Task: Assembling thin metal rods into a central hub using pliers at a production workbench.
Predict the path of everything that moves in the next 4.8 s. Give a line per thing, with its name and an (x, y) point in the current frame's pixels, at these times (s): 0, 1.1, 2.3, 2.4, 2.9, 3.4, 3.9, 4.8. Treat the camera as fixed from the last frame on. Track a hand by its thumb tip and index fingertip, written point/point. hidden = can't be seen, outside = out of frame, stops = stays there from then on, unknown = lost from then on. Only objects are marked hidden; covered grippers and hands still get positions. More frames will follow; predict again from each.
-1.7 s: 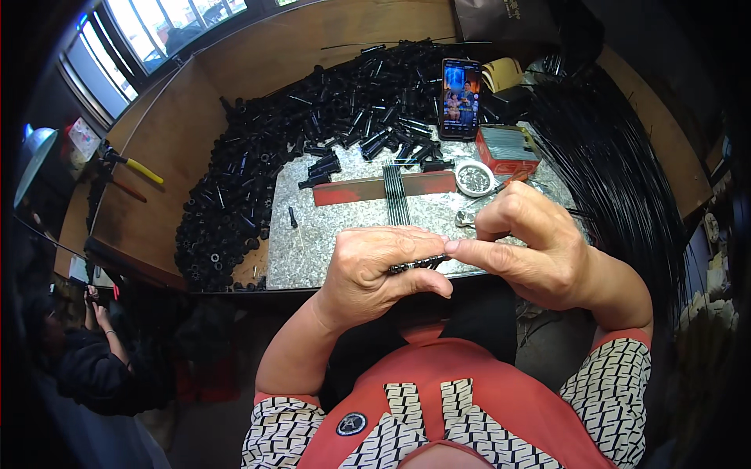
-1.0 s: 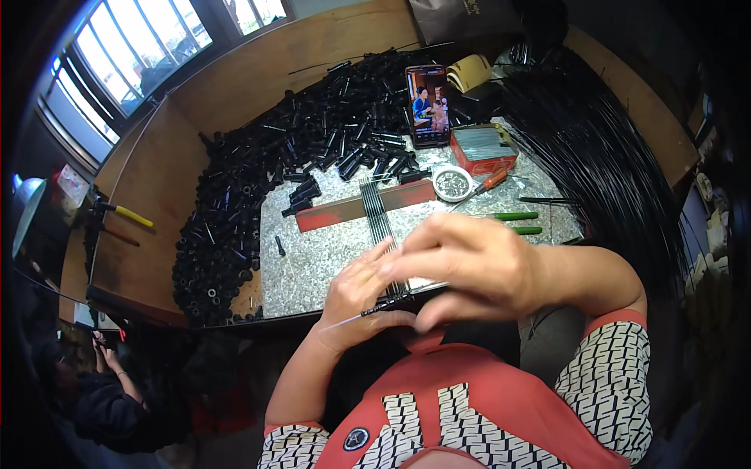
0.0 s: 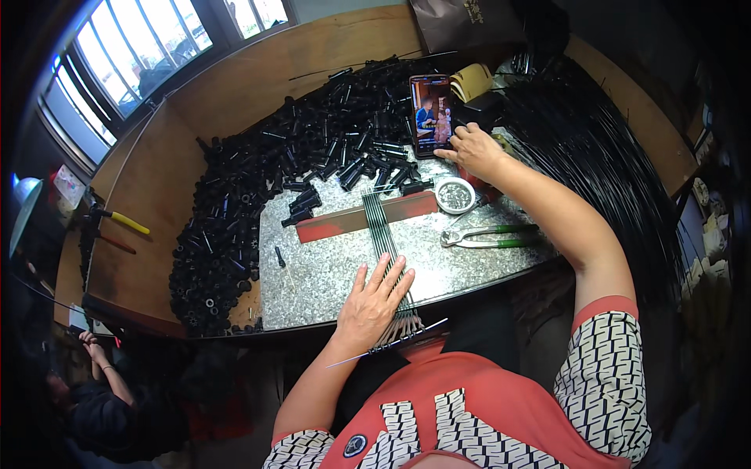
bundle of thin black umbrella ribs: (386, 250) (385, 251) (358, 275) (369, 281) (487, 233) (429, 282) (434, 265) (422, 311)
left hand: (413, 318)/(409, 271) (406, 313)/(407, 271) (329, 249)/(340, 250) (331, 263)/(343, 259) (430, 353)/(440, 337) (360, 287)/(349, 272) (427, 264)/(416, 216) (288, 195)/(276, 189)
right hand: (458, 154)/(435, 149) (400, 341)/(379, 315) (392, 330)/(373, 322) (404, 298)/(380, 298) (494, 194)/(470, 221) (413, 317)/(420, 309) (424, 321)/(403, 303) (407, 283)/(411, 288)

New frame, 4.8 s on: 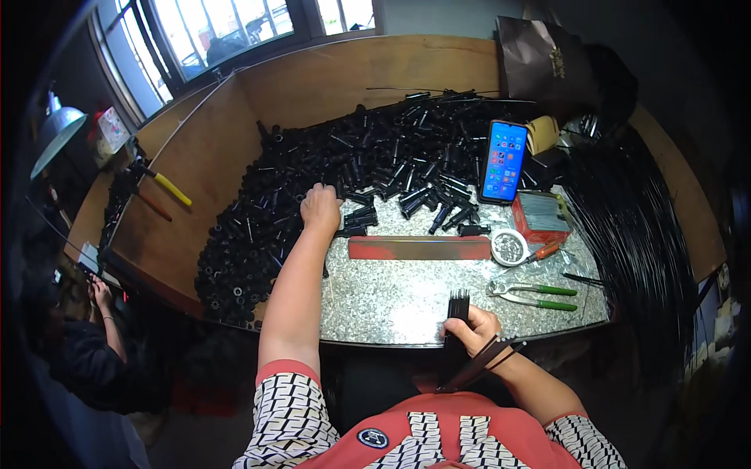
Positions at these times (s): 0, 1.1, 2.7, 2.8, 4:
bundle of thin black umbrella ribs: (453, 352) (442, 354) (438, 349) stops
small black plastic hub with stem: hidden (408, 266) (414, 287) stops
left hand: (340, 203)/(330, 195) (408, 263)/(404, 243) (407, 285)/(412, 263) (407, 285)/(411, 263) (411, 290)/(418, 273)
right hand: (446, 322)/(448, 327) (431, 325)/(433, 333) (430, 324)/(427, 332) stops

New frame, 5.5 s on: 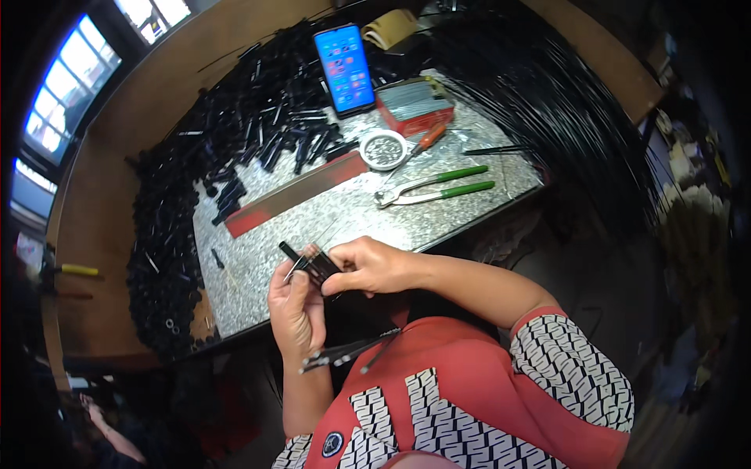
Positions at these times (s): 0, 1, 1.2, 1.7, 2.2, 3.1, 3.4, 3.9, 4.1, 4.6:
bundle of thin black umbrella ribs: (346, 299) (350, 291) (348, 294) (355, 292) (348, 287) (348, 284) (351, 288) stops
small black plastic hub with stem: (293, 256) (300, 245) (298, 248) (304, 247) (317, 236) (319, 231) (324, 235) (322, 238) stops
black plastic tubular runner: (302, 147) (302, 147) (302, 147) (302, 147) (302, 147) (301, 167) (305, 202) (298, 212) (293, 220) (300, 216)
left hand: (301, 271)/(297, 252) (293, 261)/(309, 241) (292, 263)/(308, 243) (295, 264)/(316, 240) (305, 252)/(326, 238) (311, 246)/(333, 221) (314, 245)/(335, 220) (312, 248)/(344, 236) (311, 249)/(342, 237) (308, 249)/(333, 231)
right hand: (325, 288)/(348, 279) (327, 283)/(354, 278) (328, 282)/(354, 279) (329, 275)/(343, 281) (358, 268)/(369, 258) (290, 149)/(288, 145) (292, 178)/(287, 172) (303, 225)/(283, 193) (293, 231)/(279, 201) (314, 233)/(296, 195)

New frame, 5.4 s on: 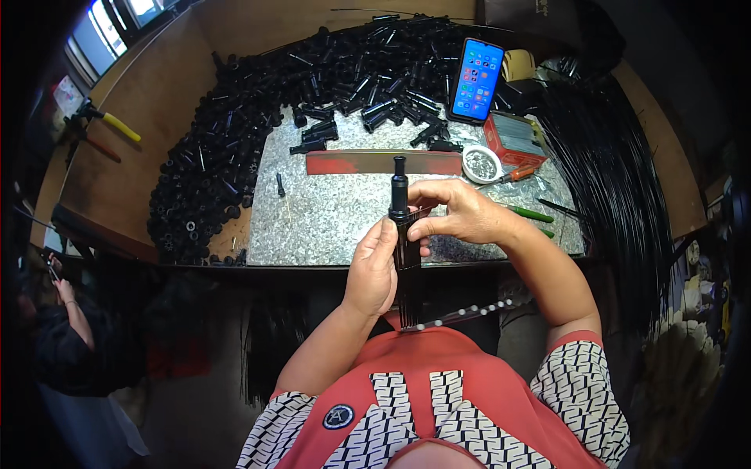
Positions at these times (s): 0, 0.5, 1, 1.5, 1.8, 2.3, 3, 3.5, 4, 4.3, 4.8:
bundle of thin black umbrella ribs: (410, 272) (405, 270) (395, 275) (392, 266) (394, 268) (386, 269) (365, 251) (346, 256) (345, 261) (351, 256) (326, 248)
small black plastic hub with stem: (399, 219) (388, 222) (376, 225) hidden hidden hidden hidden hidden hidden hidden hidden
black plastic tubular runner: (399, 188) (386, 189) (372, 191) (366, 197) (368, 194) (361, 199) (353, 183) (325, 194) (317, 204) (325, 190) (298, 209)
left hand: (388, 219)/(416, 210) (378, 224)/(403, 211) (368, 227)/(386, 206) (374, 226)/(392, 205) (367, 226)/(385, 205) (373, 232)/(391, 204) (317, 218)/(339, 197) (349, 225)/(332, 209) (333, 235)/(322, 208) (342, 227)/(322, 189) (332, 230)/(307, 202)
right hand: (410, 236)/(402, 214) (402, 228)/(404, 204) (394, 231)/(392, 256) (397, 230)/(387, 253) (396, 235)/(388, 254) (391, 244)/(398, 257) (370, 231)/(387, 234) (351, 243)/(368, 242) (352, 248)/(362, 251) (353, 239)/(370, 244) (340, 248)/(350, 252)

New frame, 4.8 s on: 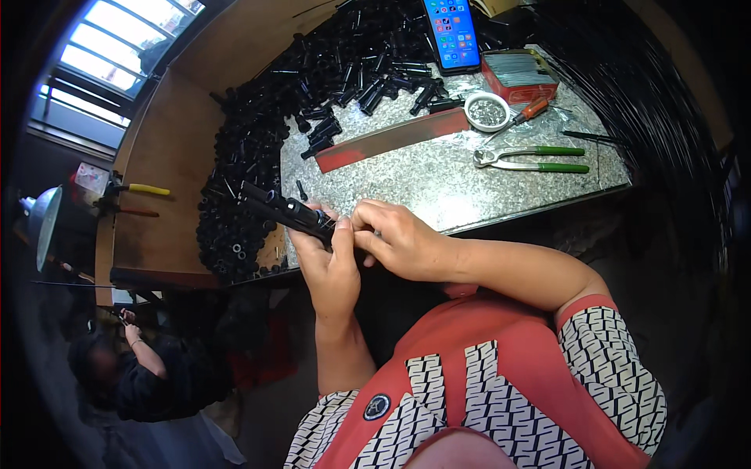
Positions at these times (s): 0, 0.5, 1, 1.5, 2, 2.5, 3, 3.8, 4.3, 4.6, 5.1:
bundle of thin black umbrella ribs: (340, 240) (338, 252) (333, 255) (331, 237) (330, 252) (323, 264) (345, 258) (335, 256) (342, 252) (351, 250) (358, 250)
black plastic tubular runner: (303, 213) (304, 227) (315, 230) (319, 224) (309, 235) (311, 254) (342, 249) (330, 247) (338, 238) (350, 234) (356, 235)
green-handled pliers: (529, 159) (529, 159) (529, 159) (531, 158) (519, 160) (435, 199) (435, 233) (429, 270) (435, 261) (448, 257) (451, 252)
left hand: (342, 222)/(314, 202) (346, 228)/(328, 220) (360, 232)/(339, 220) (356, 222)/(348, 226) (352, 228)/(339, 232) (360, 297)/(339, 226) (395, 283)/(366, 227) (369, 279)/(369, 237) (382, 275)/(376, 234) (410, 268)/(385, 239) (393, 291)/(388, 221)
right hand: (352, 237)/(365, 238) (352, 243)/(363, 236) (411, 229)/(407, 208) (556, 173)/(563, 161) (539, 184)/(546, 173) (478, 187)/(483, 170) (484, 231)/(487, 215) (468, 276)/(467, 278) (476, 256)/(478, 270) (481, 283)/(480, 257) (497, 278)/(479, 265)

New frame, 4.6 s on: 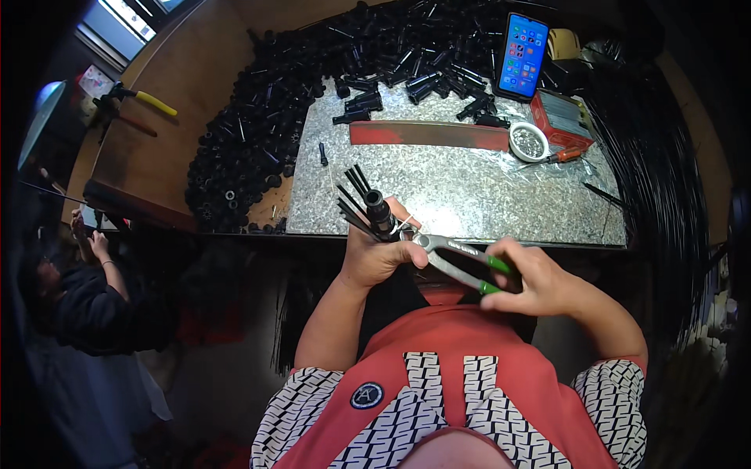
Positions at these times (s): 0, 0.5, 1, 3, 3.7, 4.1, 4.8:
bundle of thin black umbrella ribs: (375, 229) (387, 231) (383, 231) (357, 230) (372, 226) (372, 226) (375, 258)
black plastic tubular runner: (379, 212) (390, 215) (385, 215) (356, 221) (375, 212) (375, 210) (389, 252)
green-handled pliers: (465, 263) (469, 259) (466, 253) (487, 219) (482, 226) (482, 227) (478, 293)
left hand: (433, 263)/(411, 228) (420, 281)/(419, 211) (427, 274)/(408, 207) (389, 268)/(385, 218) (419, 252)/(393, 208) (421, 251)/(395, 214) (423, 297)/(429, 243)
right hand: (491, 295)/(494, 271) (508, 294)/(488, 279) (497, 275)/(488, 252) (527, 219)/(550, 224) (537, 221)/(544, 223) (536, 225)/(542, 227) (512, 341)/(501, 321)

